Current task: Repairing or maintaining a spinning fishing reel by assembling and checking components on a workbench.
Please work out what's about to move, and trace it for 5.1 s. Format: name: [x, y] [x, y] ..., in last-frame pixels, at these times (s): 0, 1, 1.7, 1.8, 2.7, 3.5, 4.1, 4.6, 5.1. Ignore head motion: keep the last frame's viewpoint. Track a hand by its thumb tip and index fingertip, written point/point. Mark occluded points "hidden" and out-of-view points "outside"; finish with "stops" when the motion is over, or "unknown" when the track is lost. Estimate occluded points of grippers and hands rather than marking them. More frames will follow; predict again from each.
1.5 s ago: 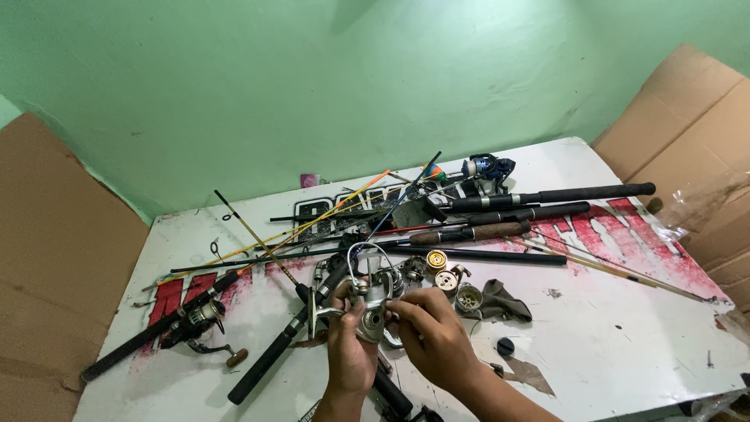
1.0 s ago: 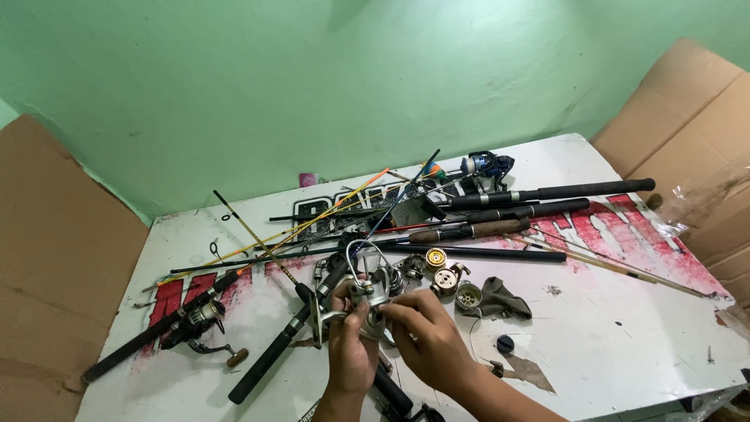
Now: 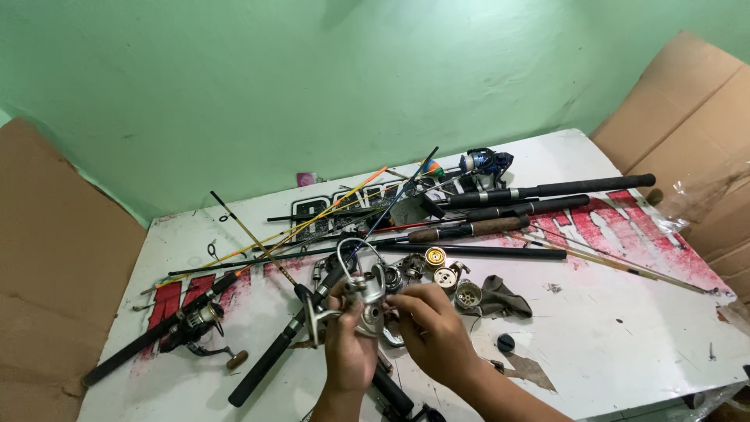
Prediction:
silver spinning reel body: [364, 301] [368, 293] [370, 295] [371, 293] [372, 286] [374, 286] [372, 287] [371, 287] [369, 304]
left hand: [359, 304]/[360, 281] [354, 301]/[379, 294] [352, 297]/[376, 287] [361, 298]/[381, 299] [381, 318]/[361, 274] [380, 317]/[356, 276] [380, 317]/[358, 274] [360, 305]/[370, 291] [363, 306]/[362, 286]

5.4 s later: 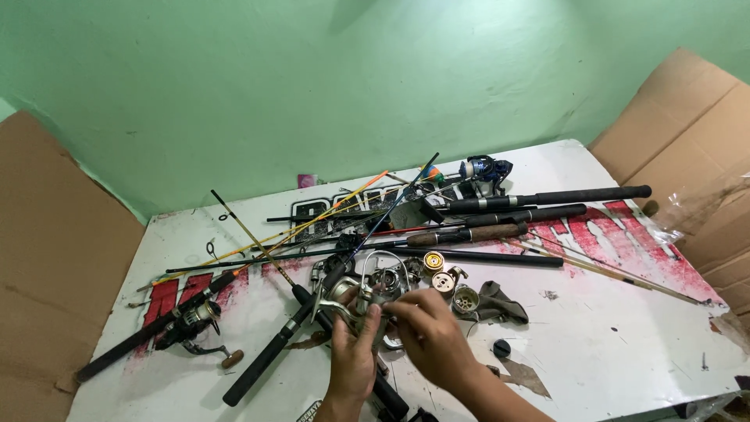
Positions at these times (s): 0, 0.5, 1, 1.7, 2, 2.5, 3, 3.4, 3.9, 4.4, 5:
small dark piece of sandpaper: hidden hidden hidden hidden hidden hidden hidden hidden hidden [432, 305] [417, 316]
left hand: [372, 313]/[362, 287] [371, 310]/[364, 289] [370, 310]/[362, 289] [375, 314]/[376, 293] [376, 315]/[376, 295] [376, 317]/[377, 296] [373, 314]/[375, 294] [367, 312]/[369, 293] [365, 309]/[367, 292] [376, 314]/[365, 287] [377, 319]/[361, 291]
right hand: [397, 316]/[388, 309] [390, 320]/[383, 310] [389, 320]/[384, 313] [393, 316]/[388, 310] [401, 319]/[393, 303] [399, 316]/[393, 307] [394, 321]/[387, 310] [398, 316]/[389, 302] [393, 314]/[388, 307] [417, 299]/[408, 283] [406, 324]/[397, 302]

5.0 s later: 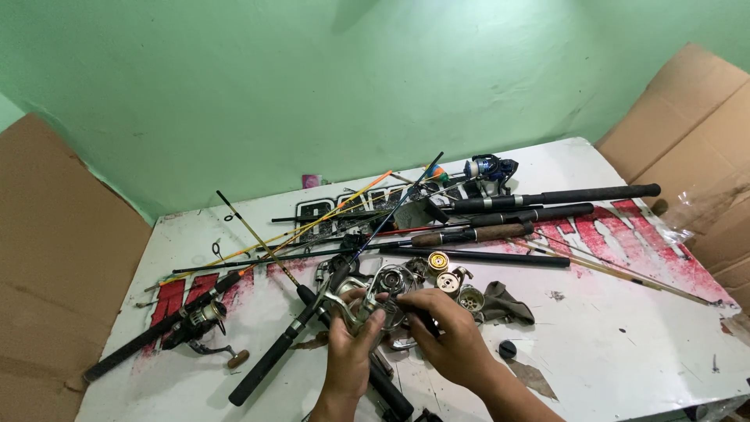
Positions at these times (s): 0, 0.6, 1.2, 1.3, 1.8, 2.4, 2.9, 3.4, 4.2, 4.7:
silver spinning reel body: [371, 309] [374, 302] [375, 307] [375, 310] [382, 325] [380, 325] [378, 313] [386, 320] [379, 285] [377, 289]
small dark piece of sandpaper: [420, 316] [393, 311] [404, 321] [406, 325] [413, 342] [412, 344] [409, 341] [419, 344] [399, 303] [392, 300]
left hand: [380, 318]/[363, 290] [384, 321]/[369, 286] [387, 325]/[369, 293] [390, 328]/[366, 296] [390, 343]/[366, 310] [386, 345]/[366, 308] [379, 329]/[367, 298] [394, 339]/[382, 308] [390, 299]/[375, 280] [386, 300]/[374, 283]
right hand: [409, 324]/[399, 302] [398, 321]/[391, 310] [409, 340]/[396, 315] [409, 344]/[400, 315] [415, 359]/[407, 342] [416, 359]/[403, 340] [409, 360]/[400, 336] [419, 359]/[412, 342] [400, 306]/[389, 293] [394, 306]/[383, 291]

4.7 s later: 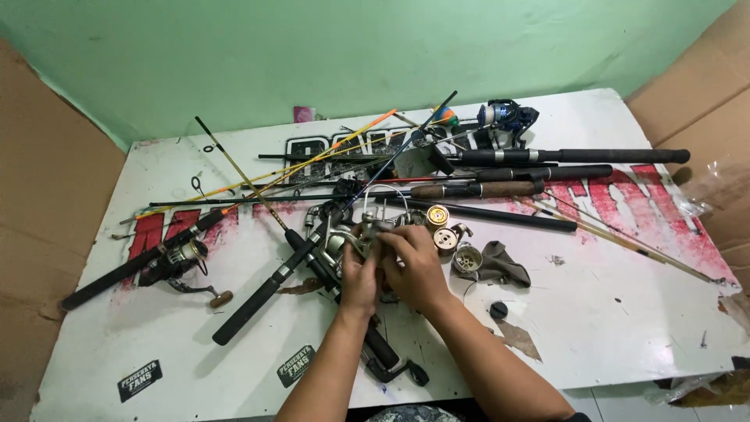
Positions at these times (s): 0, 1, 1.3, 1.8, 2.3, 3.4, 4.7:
small dark piece of sandpaper: [387, 244] [393, 247] [397, 243] [395, 247] [396, 250] [395, 246] [405, 228]
right hand: [388, 250]/[377, 234] [396, 249]/[393, 242] [403, 250]/[397, 233] [402, 248]/[395, 240] [403, 258]/[396, 241] [399, 250]/[391, 237] [401, 240]/[403, 223]

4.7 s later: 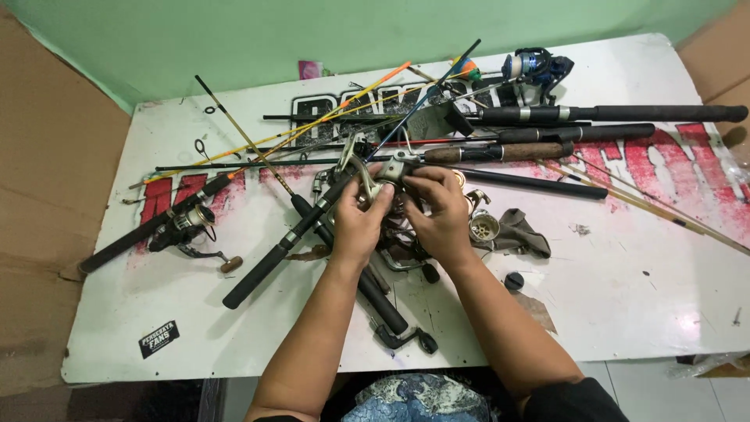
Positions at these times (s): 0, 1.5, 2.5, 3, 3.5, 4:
silver spinning reel body: [384, 176] [379, 182] [378, 199] [379, 198] [372, 192] [339, 185]
small dark piece of sandpaper: [410, 184] [398, 193] [423, 207] [429, 208] [432, 209] [462, 177]
left hand: [391, 189]/[378, 168] [389, 204]/[386, 178] [371, 216]/[360, 189] [377, 226]/[363, 202] [369, 219]/[355, 201] [347, 213]/[329, 200]
right hand: [406, 197]/[407, 178] [399, 201]/[398, 186] [394, 213]/[399, 185] [403, 204]/[408, 181] [399, 214]/[407, 175] [431, 186]/[443, 154]

